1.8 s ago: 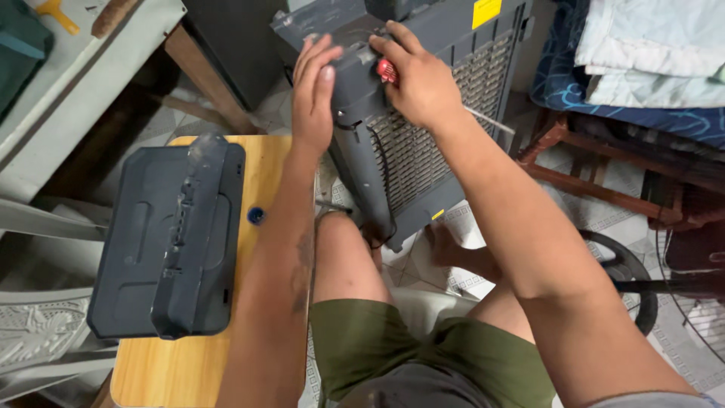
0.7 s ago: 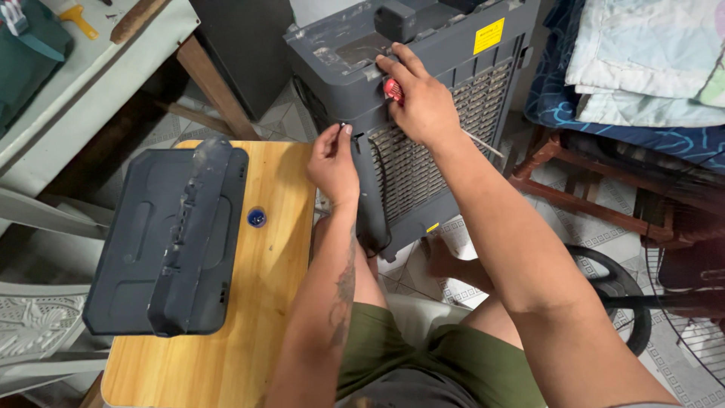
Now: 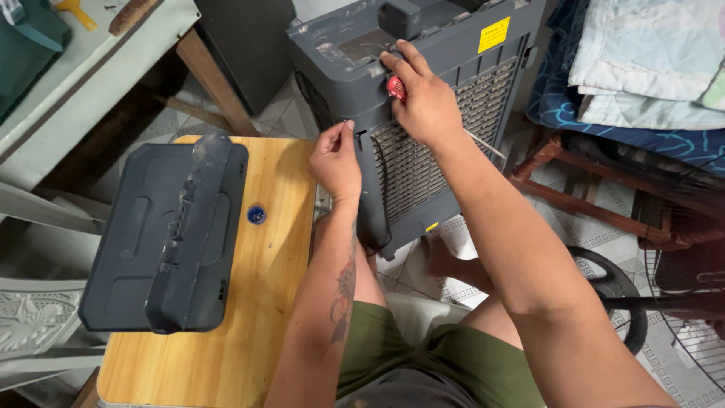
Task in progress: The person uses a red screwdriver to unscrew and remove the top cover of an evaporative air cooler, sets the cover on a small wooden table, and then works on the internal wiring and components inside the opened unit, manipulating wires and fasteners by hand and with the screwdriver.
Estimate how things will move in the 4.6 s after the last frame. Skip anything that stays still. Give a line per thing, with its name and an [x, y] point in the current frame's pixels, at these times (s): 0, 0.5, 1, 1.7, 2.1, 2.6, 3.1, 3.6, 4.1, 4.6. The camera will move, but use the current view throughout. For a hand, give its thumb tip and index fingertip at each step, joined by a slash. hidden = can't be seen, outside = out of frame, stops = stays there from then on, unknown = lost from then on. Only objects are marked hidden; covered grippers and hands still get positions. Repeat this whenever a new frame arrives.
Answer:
dark gray air cooler: [417, 127] [421, 127] [428, 120] [479, 125] [470, 143] [470, 143] [470, 143] [470, 143] [470, 143] [457, 128]
red-handled screwdriver: [397, 87] [400, 91] [402, 95] [416, 164] [275, 80] [184, 50] [152, 33] outside [413, 70] [485, 151]
small silver screw: [346, 122] [345, 128] [342, 143] [286, 110] [191, 57] hidden hidden hidden hidden hidden
left hand: [348, 123]/[345, 125] [341, 131]/[342, 130] [335, 146]/[339, 146] [282, 115]/[284, 115] [191, 64]/[193, 65] [117, 7]/[112, 10] [101, 5]/[103, 9] [90, 3]/outside [294, 103]/[295, 80] [365, 191]/[382, 142]
right hand: [398, 100]/[384, 55] [402, 103]/[387, 57] [403, 102]/[395, 72] [430, 178]/[404, 155] [284, 81]/[271, 70] [194, 47]/[184, 46] [157, 31]/[144, 18] outside [411, 91]/[411, 74] [489, 177]/[477, 145]

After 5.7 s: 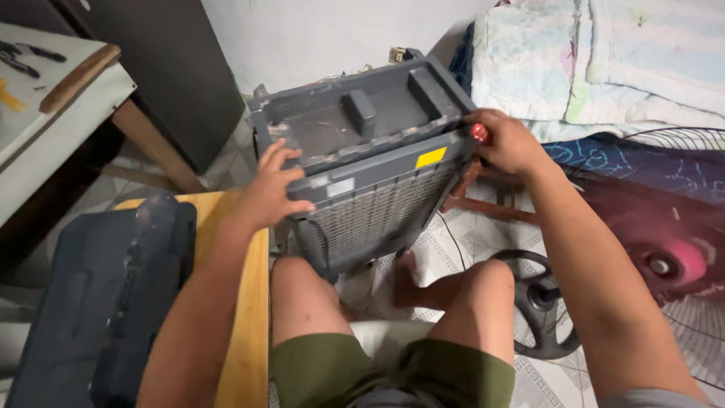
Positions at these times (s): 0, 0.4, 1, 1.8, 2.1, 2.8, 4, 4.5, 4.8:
dark gray air cooler: [365, 164] [344, 160] [343, 161] [342, 157] [341, 143] [337, 152] [335, 136] stops
red-handled screwdriver: [480, 134] [465, 150] [465, 158] [466, 140] [465, 118] [447, 161] [432, 154] stops
left hand: [309, 211]/[303, 179] [330, 193]/[335, 146] [375, 166]/[388, 148] [374, 169]/[391, 133] [374, 148]/[390, 112] [370, 106]/[369, 80] unknown
right hand: [476, 150]/[467, 118] [465, 162]/[457, 127] [462, 172]/[458, 132] [450, 163]/[455, 141] [446, 138]/[447, 118] [430, 158]/[447, 135] [418, 152]/[438, 128] stops

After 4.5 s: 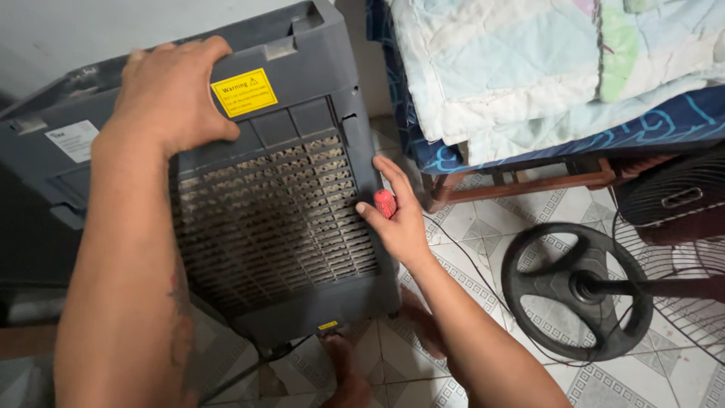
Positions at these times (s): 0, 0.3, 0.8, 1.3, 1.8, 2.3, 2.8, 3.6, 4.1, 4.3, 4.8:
dark gray air cooler: [244, 181] [236, 189] [233, 179] [238, 170] [240, 172] [177, 181] [41, 289] [199, 266] [219, 269] [222, 263] [153, 285]
red-handled screwdriver: [385, 204] [383, 200] [385, 194] [385, 192] [388, 189] [392, 202] [321, 159] [433, 144] [446, 114] [418, 174] [357, 122]
left hand: [231, 134]/[224, 57] [233, 133]/[222, 54] [235, 132]/[224, 55] [235, 130]/[227, 56] [237, 129]/[228, 56] [215, 127]/[208, 57] [229, 213]/[220, 123] [51, 221]/[22, 176] [116, 252]/[88, 249] [102, 253]/[82, 250] [86, 302]/[33, 281]
right hand: [361, 208]/[376, 160] [361, 206]/[376, 155] [362, 199]/[376, 152] [362, 197]/[376, 149] [366, 194]/[379, 148] [369, 200]/[384, 152] [318, 191]/[282, 98] [416, 174]/[404, 116] [430, 130]/[418, 64] [375, 199]/[400, 133] [308, 153]/[349, 60]

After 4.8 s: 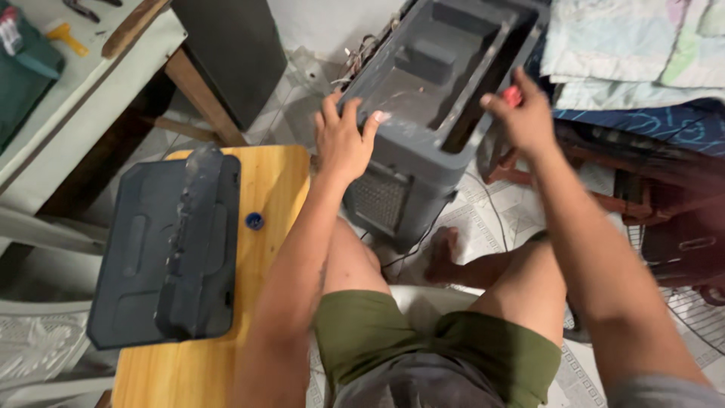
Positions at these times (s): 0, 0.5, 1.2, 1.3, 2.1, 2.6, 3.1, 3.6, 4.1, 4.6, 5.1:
dark gray air cooler: [431, 113] [428, 123] [429, 117] [425, 117] [414, 115] [403, 107] stops
red-handled screwdriver: [512, 97] [505, 129] [552, 82] [556, 78] [531, 118] [539, 103] [513, 120] [504, 115] [505, 113] [501, 119] [495, 100]
left hand: [376, 117]/[357, 100] [348, 137]/[364, 104] [379, 155]/[403, 141] [386, 159]/[410, 146] [419, 180]/[444, 156] [453, 178]/[462, 158] [449, 177]/[455, 165] [449, 175]/[457, 168] [453, 175]/[459, 167] [454, 174]/[459, 165] [473, 148]/[480, 131]
right hand: [485, 100]/[521, 68] [480, 137]/[510, 98] [524, 101]/[549, 87] [528, 95]/[559, 84] [505, 120]/[519, 107] [563, 81]/[558, 61] [516, 123]/[520, 97] [502, 116]/[506, 92] [505, 113]/[511, 90] [484, 93]/[501, 64] [481, 71]/[500, 70]

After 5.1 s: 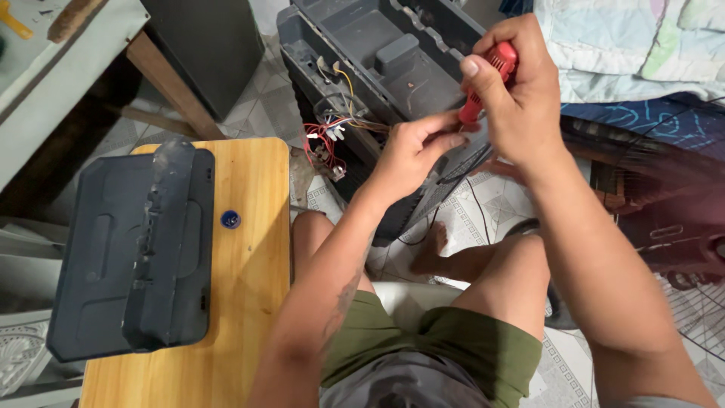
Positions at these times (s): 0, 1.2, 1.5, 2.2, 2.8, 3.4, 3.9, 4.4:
red-handled screwdriver: [481, 91] [467, 92] [468, 95] [477, 100] [467, 94] [476, 89] [473, 86] [481, 93]
left hand: [459, 140]/[466, 122] [459, 135]/[456, 121] [447, 138]/[455, 120] [454, 146]/[445, 130] [442, 143]/[447, 132] [445, 150]/[452, 130] [444, 152]/[448, 137] [442, 154]/[450, 138]
right hand: [468, 60]/[487, 59] [473, 74]/[479, 41] [472, 75]/[467, 41] [453, 103]/[470, 50] [448, 89]/[466, 31] [465, 75]/[472, 34] [460, 71]/[476, 27] [462, 76]/[486, 41]

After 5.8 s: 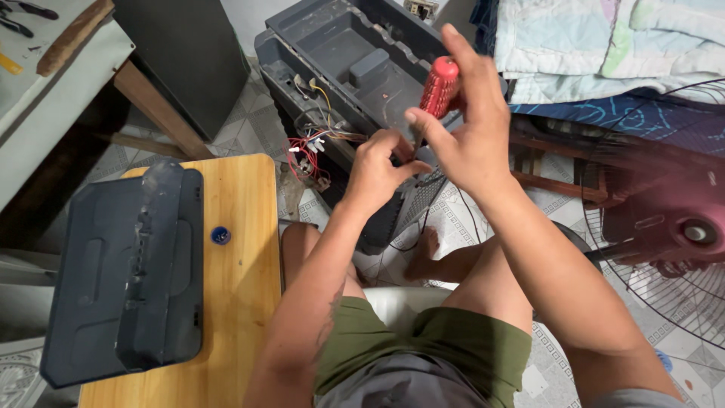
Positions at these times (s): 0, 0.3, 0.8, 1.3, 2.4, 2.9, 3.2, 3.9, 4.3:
red-handled screwdriver: [434, 100] [436, 98] [439, 93] [446, 93] [473, 79] [441, 68] [365, 100] [297, 176] [306, 168]
small metal screw: hidden hidden hidden hidden hidden [356, 149] [299, 177] [249, 256] [241, 255]
left hand: [430, 167]/[404, 152] [417, 171]/[419, 154] [425, 173]/[407, 153] [398, 185]/[399, 164] [410, 185]/[406, 179] [348, 154]/[345, 150] [292, 180]/[290, 177] [245, 250]/[244, 252] [235, 241]/[236, 243]
right hand: [411, 114]/[451, 30] [430, 117]/[440, 39] [427, 102]/[447, 31] [433, 100]/[453, 30] [458, 83]/[492, 19] [429, 70]/[468, 13] [355, 99]/[381, 58] [288, 177]/[300, 150] [296, 168]/[310, 139]

